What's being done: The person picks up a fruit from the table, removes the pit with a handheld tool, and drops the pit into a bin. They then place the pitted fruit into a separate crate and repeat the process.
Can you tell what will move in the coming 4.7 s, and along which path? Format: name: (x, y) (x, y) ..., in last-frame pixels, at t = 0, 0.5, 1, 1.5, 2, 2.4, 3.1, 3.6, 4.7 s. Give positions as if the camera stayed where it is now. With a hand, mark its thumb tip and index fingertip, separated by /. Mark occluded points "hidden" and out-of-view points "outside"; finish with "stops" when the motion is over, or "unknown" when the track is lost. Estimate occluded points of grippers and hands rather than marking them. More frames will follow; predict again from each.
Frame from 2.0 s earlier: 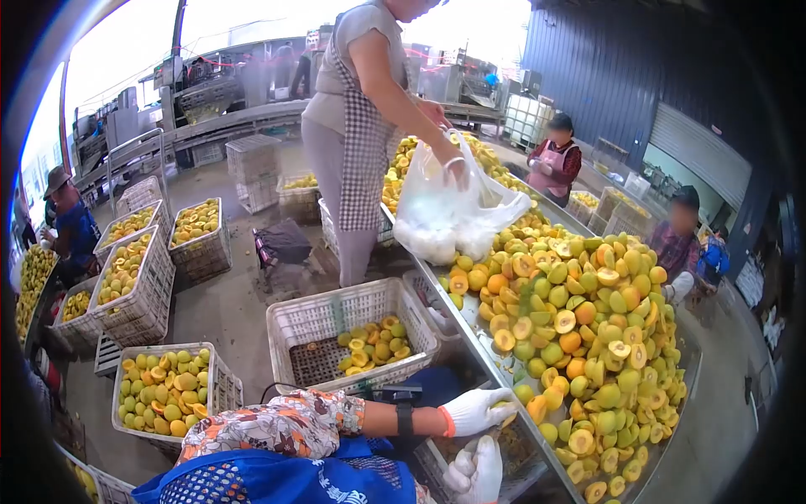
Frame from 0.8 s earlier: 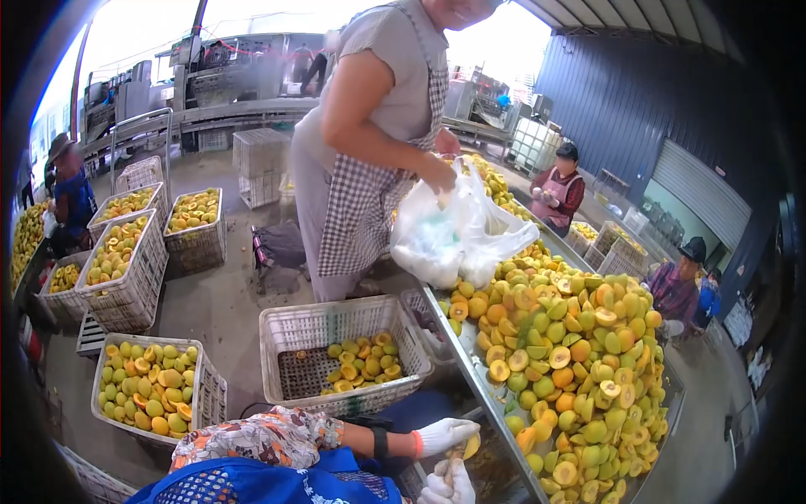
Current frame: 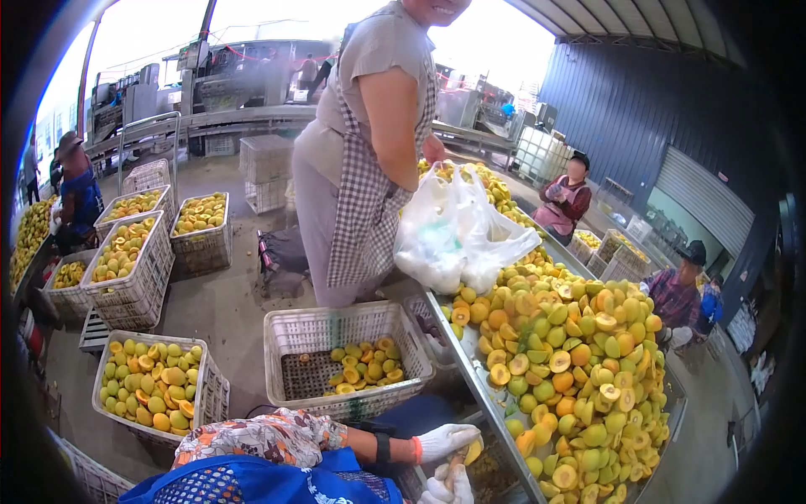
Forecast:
wooden-handled pitting tool: (456, 462) (456, 463) (457, 467) (459, 466) (457, 469) (465, 472) (482, 469) (483, 477) (490, 475)
yellow peach half: (472, 451) (472, 451) (472, 455) (474, 453) (473, 453) (485, 454) (441, 363) hidden hidden
left hand: (479, 435)/(478, 448) (479, 436)/(479, 449) (480, 436)/(480, 452) (482, 439)/(481, 448) (478, 437)/(477, 445) (486, 438)/(490, 447) (447, 353)/(449, 353) (497, 369)/(502, 355) (513, 414)/(521, 409)
right hand: (462, 469)/(444, 472) (460, 470)/(443, 474) (461, 473)/(445, 478) (464, 471)/(446, 475) (463, 473)/(446, 480) (472, 473)/(462, 480) (477, 481)/(466, 486) stops

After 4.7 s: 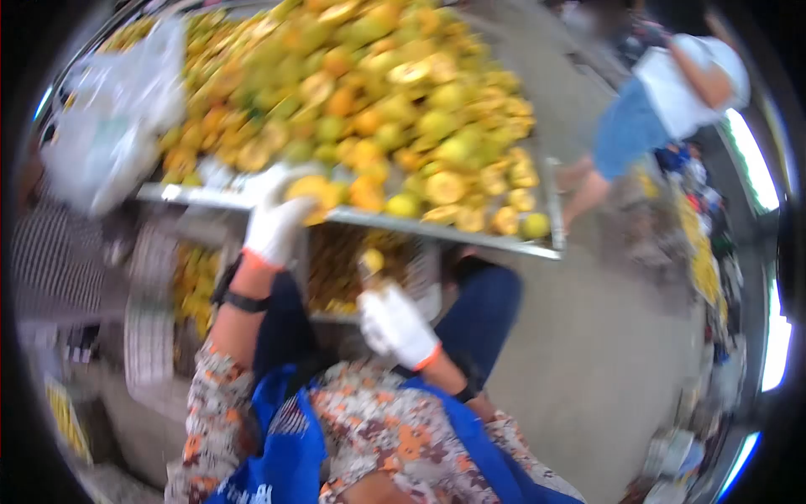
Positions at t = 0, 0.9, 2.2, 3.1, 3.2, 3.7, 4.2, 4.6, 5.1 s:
wooden-handled pitting tool: (371, 273) (374, 268) (358, 278) (348, 288) (368, 272) (373, 277) (371, 248) (352, 225) (336, 236)
yellow peach half: (310, 198) (335, 258) (345, 257) (331, 232) (299, 225) hidden hidden hidden hidden
green-skinned peach half: (338, 194) (338, 194) (338, 194) (338, 194) (338, 194) (346, 186) (325, 159) (316, 203) (327, 222)
left hand: (311, 201)/(316, 183) (313, 229)/(337, 239) (331, 217)/(366, 239) (300, 205)/(342, 214) (265, 199)/(302, 206) (346, 196)/(341, 175) (329, 170)/(317, 153) (291, 187)/(327, 187) (303, 196)/(325, 204)
right hand: (372, 293)/(373, 306) (369, 291)/(367, 291) (352, 295)/(359, 300) (355, 304)/(353, 321) (372, 292)/(370, 308) (376, 291)/(374, 306) (373, 262)/(373, 274) (348, 257)/(351, 256) (330, 261)/(344, 245)

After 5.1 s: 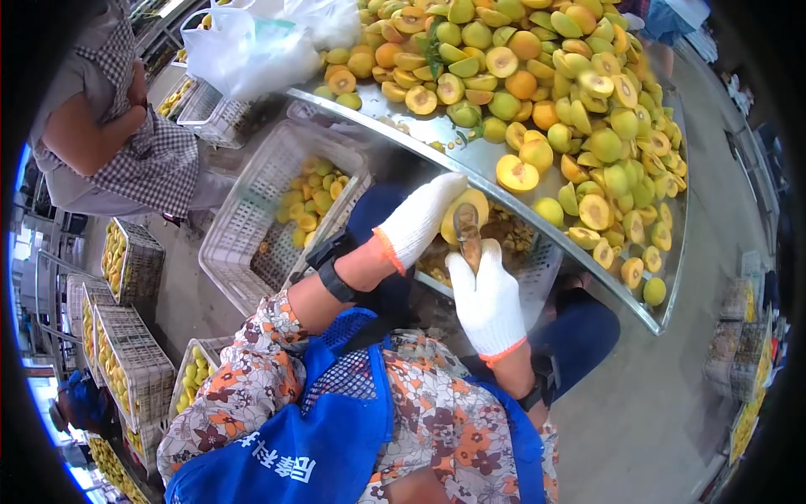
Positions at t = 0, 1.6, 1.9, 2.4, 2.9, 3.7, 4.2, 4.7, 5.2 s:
wooden-handled pitting tool: (469, 239) (476, 294) (474, 290) (468, 302) (443, 318) (441, 322) (442, 327) (441, 338) (443, 325)
green-skinned peach half: (465, 215) (473, 275) (479, 282) (467, 273) (454, 262) (447, 297) (451, 308) (446, 317) (453, 296)
left hand: (451, 178)/(470, 196) (476, 257)/(491, 246) (477, 238)/(491, 233) (468, 254)/(474, 249) (465, 252)/(462, 248) (459, 262)/(462, 272) (459, 267)/(467, 275) (466, 272)/(476, 286) (450, 239)/(476, 249)
right hand: (450, 264)/(472, 251) (455, 307)/(449, 299) (459, 305)/(454, 316) (454, 312)/(451, 319) (451, 309)/(441, 332) (446, 321)/(438, 354) (456, 324)/(429, 354) (460, 326)/(430, 359) (468, 322)/(425, 349)

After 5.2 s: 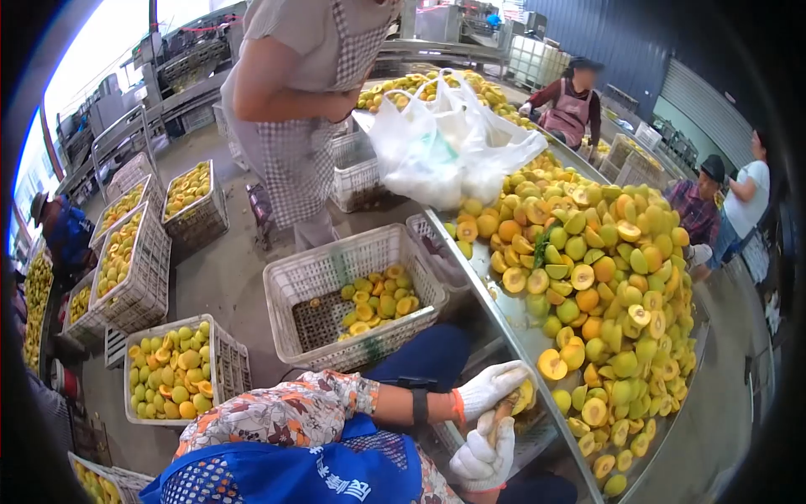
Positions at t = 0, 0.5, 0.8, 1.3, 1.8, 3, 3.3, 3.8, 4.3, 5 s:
wooden-handled pitting tool: (501, 413) (495, 407) (488, 409) (483, 414) (481, 433) (479, 418) (488, 417) (496, 417) (494, 431) (515, 417)
green-skinned peach half: (520, 396) (514, 389) (509, 390) (500, 396) (499, 413) (490, 394) (480, 381) (395, 289) hidden hidden
left hand: (525, 368)/(533, 381) (523, 364)/(527, 381) (516, 370)/(516, 383) (510, 378)/(514, 390) (518, 397)/(512, 410) (495, 369)/(501, 391) (485, 354)/(493, 371) (400, 294)/(391, 280) (502, 407)/(515, 408) (563, 365)/(570, 341)
right hand: (511, 421)/(490, 421) (506, 413)/(484, 413) (500, 415)/(477, 419) (490, 417)/(471, 430) (495, 432)/(472, 441) (484, 419)/(468, 438) (493, 422)/(471, 431) (500, 418)/(482, 435) (506, 428)/(485, 439) (507, 428)/(496, 433)

